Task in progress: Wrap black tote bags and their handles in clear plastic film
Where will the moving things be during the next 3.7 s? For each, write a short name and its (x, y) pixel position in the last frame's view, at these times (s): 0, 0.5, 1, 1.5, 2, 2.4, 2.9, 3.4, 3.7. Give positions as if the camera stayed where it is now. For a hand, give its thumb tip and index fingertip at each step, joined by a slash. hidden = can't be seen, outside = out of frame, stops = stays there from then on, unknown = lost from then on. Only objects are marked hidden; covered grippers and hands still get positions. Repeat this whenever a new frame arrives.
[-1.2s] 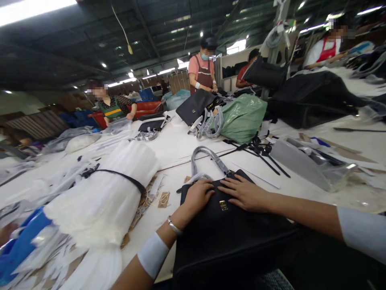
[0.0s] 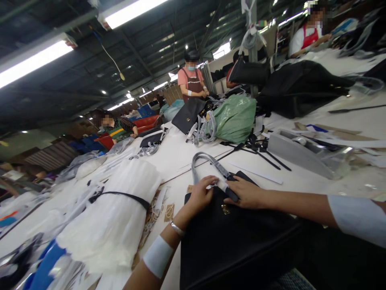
black tote bag with gold clasp: (235, 234) (236, 231) (233, 234) (235, 240) (230, 246) (228, 245) (230, 249) stops
left hand: (216, 190)/(219, 178) (219, 187)/(223, 184) (210, 183)/(215, 179) (221, 201)/(228, 194) (215, 205)/(223, 206) (219, 209)/(225, 207) (215, 207)/(221, 209) (222, 209)/(227, 210) (222, 207)/(226, 206)
right hand: (225, 202)/(221, 189) (227, 191)/(217, 183) (235, 201)/(221, 202) (235, 209)/(223, 208) (241, 237)/(226, 236) (242, 243)/(228, 228) (237, 232)/(228, 229) (245, 223)/(226, 225) (243, 225)/(228, 226)

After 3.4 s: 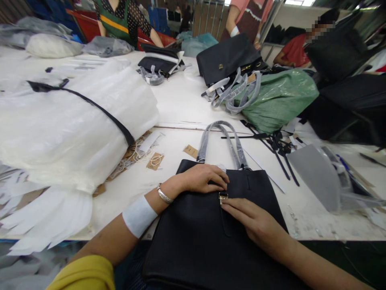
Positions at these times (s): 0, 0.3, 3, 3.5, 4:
black tote bag with gold clasp: (217, 227) (218, 227) outside (244, 196) (220, 196)
left hand: (224, 189)/(228, 192) (225, 188)/(229, 188) (293, 239)/(285, 172) unknown

